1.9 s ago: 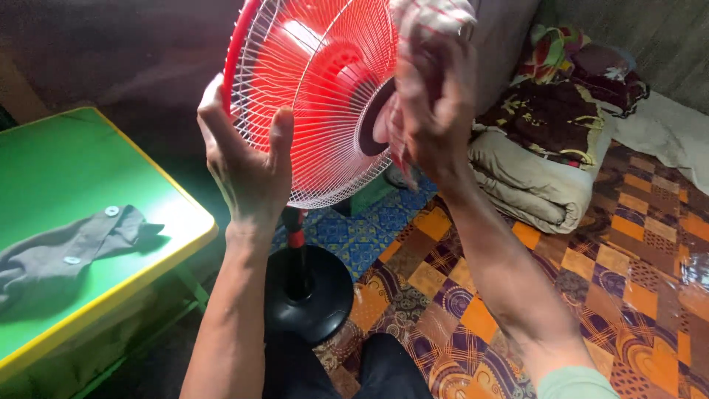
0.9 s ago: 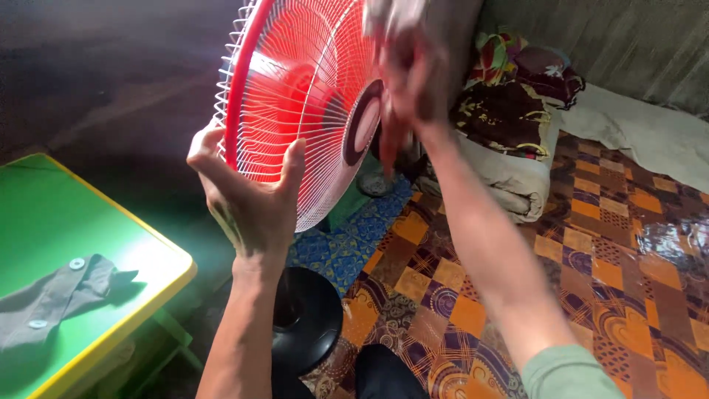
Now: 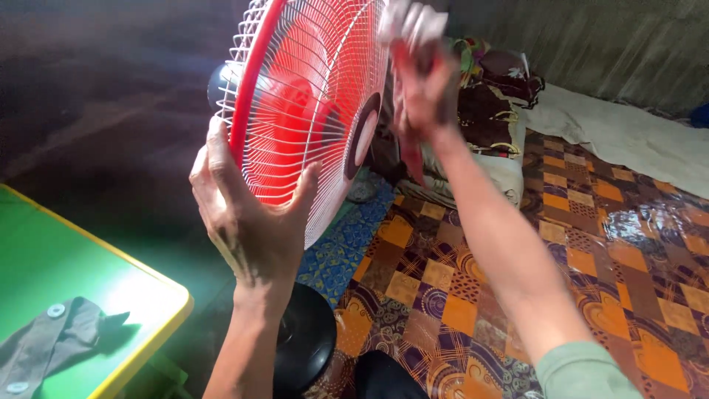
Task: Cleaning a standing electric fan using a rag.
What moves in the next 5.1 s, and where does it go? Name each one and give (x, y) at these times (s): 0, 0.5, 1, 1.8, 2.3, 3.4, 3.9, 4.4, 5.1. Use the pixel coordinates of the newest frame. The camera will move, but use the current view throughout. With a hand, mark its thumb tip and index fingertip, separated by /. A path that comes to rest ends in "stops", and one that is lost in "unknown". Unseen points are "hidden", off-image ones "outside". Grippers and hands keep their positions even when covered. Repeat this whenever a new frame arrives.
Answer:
red and white checked rag: (410, 44) (394, 89) (401, 33) (405, 83) (418, 64) (412, 56) (406, 71) (409, 75) (414, 78)
red and white standing fan: (305, 113) (293, 102) (293, 98) (313, 113) (317, 105) (316, 103) (315, 100) (313, 103) (323, 114)
left hand: (317, 167)/(212, 124) (314, 165)/(213, 126) (309, 166)/(212, 126) (328, 149)/(288, 85) (342, 152)/(299, 88) (333, 151)/(300, 100) (325, 157)/(299, 100) (329, 156)/(295, 106) (328, 165)/(292, 122)
right hand: (397, 49)/(412, 67) (384, 88)/(398, 99) (398, 18)/(393, 25) (396, 96)/(403, 99) outside/(411, 3) (414, 44)/(404, 43) (414, 27)/(407, 24) (410, 69)/(399, 67) (416, 53)/(408, 61)

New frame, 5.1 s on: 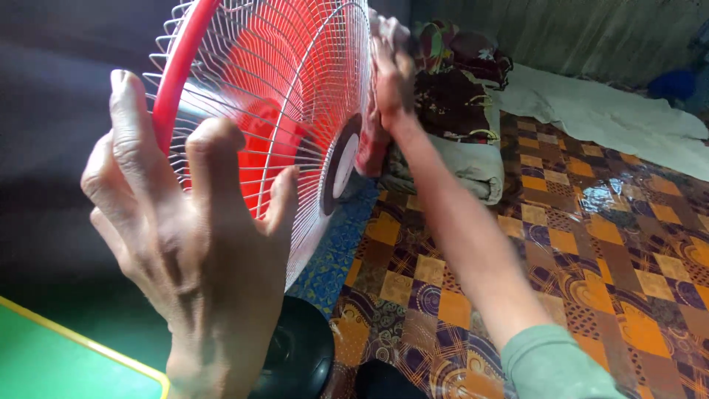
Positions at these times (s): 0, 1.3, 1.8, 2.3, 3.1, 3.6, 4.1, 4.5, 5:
red and white checked rag: (379, 67) (387, 80) (379, 89) (379, 91) (367, 100) (384, 96) (371, 128) (366, 133) (350, 152)
red and white standing fan: (269, 127) (274, 126) (273, 129) (272, 127) (268, 138) (281, 131) (286, 135) (277, 129) (273, 132)
left hand: (286, 187)/(228, 144) (284, 191)/(234, 154) (283, 187)/(235, 151) (284, 187)/(236, 151) (278, 186)/(230, 154) (291, 201)/(165, 165) (293, 213)/(170, 174) (292, 225)/(156, 196) (286, 225)/(161, 197)
right hand: (378, 38)/(371, 47) (385, 73)/(378, 88) (383, 50)/(376, 68) (376, 80)/(371, 86) (363, 88)/(360, 87) (384, 88)/(374, 103) (369, 87)/(361, 90) (365, 142)/(359, 141) (359, 104)/(353, 112)

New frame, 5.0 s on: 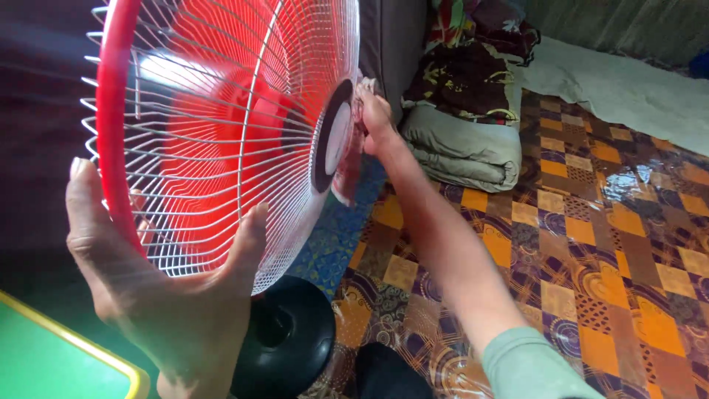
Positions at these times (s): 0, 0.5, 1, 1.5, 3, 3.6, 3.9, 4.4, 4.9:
red and white checked rag: (353, 139) (364, 137) (341, 166) (351, 148) (352, 132) (351, 171) (341, 162) (352, 146) (322, 207)
red and white standing fan: (233, 116) (226, 112) (227, 132) (214, 127) (207, 147) (222, 143) (216, 138) (224, 142) (219, 144)
left hand: (254, 220)/(85, 189) (253, 228)/(94, 205) (250, 229)/(92, 214) (244, 223)/(80, 215) (254, 212)/(73, 204) (265, 216)/(89, 201) (260, 219)/(88, 207) stops
right hand: (363, 87)/(358, 96) (359, 141)/(350, 143) (346, 134)/(343, 142) (345, 160)/(338, 145) (348, 138)/(339, 131) (355, 170)/(349, 160) (333, 175)/(325, 180) (361, 150)/(352, 141) (325, 209)/(322, 203)

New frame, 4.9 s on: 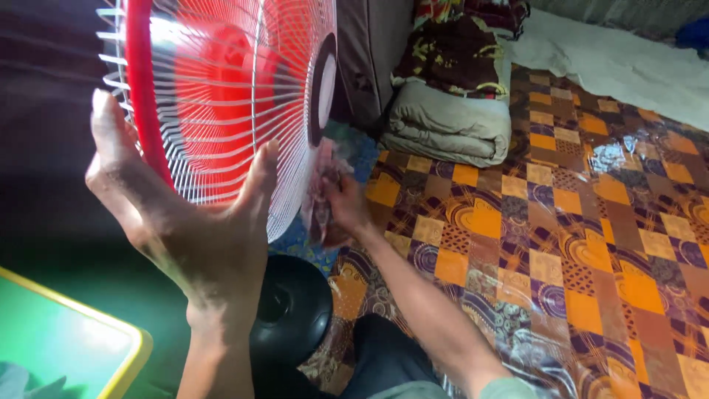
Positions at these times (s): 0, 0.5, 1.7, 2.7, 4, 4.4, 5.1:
red and white checked rag: (322, 177) (333, 156) (260, 156) (300, 155) (305, 50) (322, 124) (298, 91)
red and white standing fan: (227, 75) (235, 87) outside (262, 16) (271, 21) (263, 1) (261, 7)
left hand: (269, 161)/(109, 120) (257, 150)/(92, 115) outside (233, 63)/(147, 16) (248, 60)/outside (225, 22)/outside (224, 21)/outside
right hand: (325, 178)/(322, 174) (332, 159)/(328, 152) (268, 153)/(277, 127) (275, 176)/(258, 182) (289, 62)/(292, 38) (314, 124)/(308, 114) (298, 96)/(288, 82)

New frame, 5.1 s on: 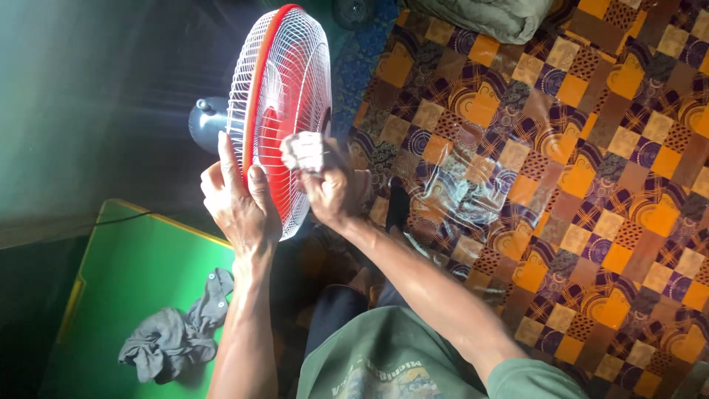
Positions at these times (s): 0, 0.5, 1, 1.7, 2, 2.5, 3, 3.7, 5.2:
red and white checked rag: (308, 152) (313, 153) (304, 107) (333, 125) (317, 117) (308, 113) (331, 98) (318, 108) (289, 200)
right hand: (308, 158)/(301, 144) (311, 163)/(303, 148) (307, 125)/(304, 123) (321, 138)/(315, 120) (311, 125)/(314, 121) (299, 124)/(306, 110) (319, 107)/(317, 120) (308, 120)/(302, 125) (280, 209)/(281, 191)

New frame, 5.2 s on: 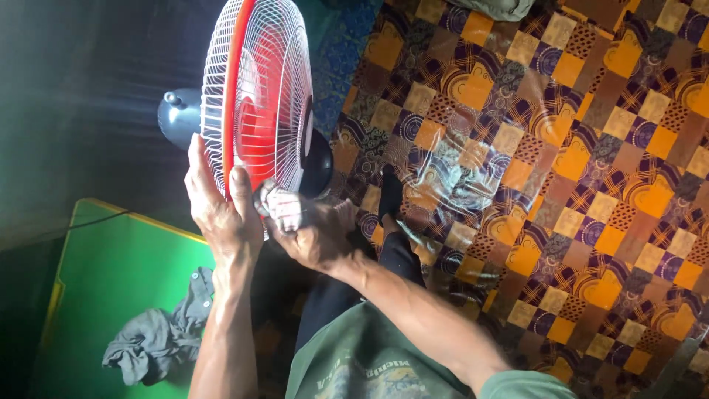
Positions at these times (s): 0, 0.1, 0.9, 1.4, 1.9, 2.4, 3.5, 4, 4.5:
red and white checked rag: (281, 206) (304, 175) (316, 143) (312, 171) (304, 160) (309, 153) (294, 188) (288, 195) (302, 178)
right hand: (273, 216)/(272, 197) (293, 176)/(288, 168) (304, 151)/(301, 155) (303, 175)/(301, 179) (297, 174)/(294, 154) (300, 165)/(295, 165) (290, 200)/(295, 182) (285, 200)/(284, 181) (302, 178)/(293, 177)

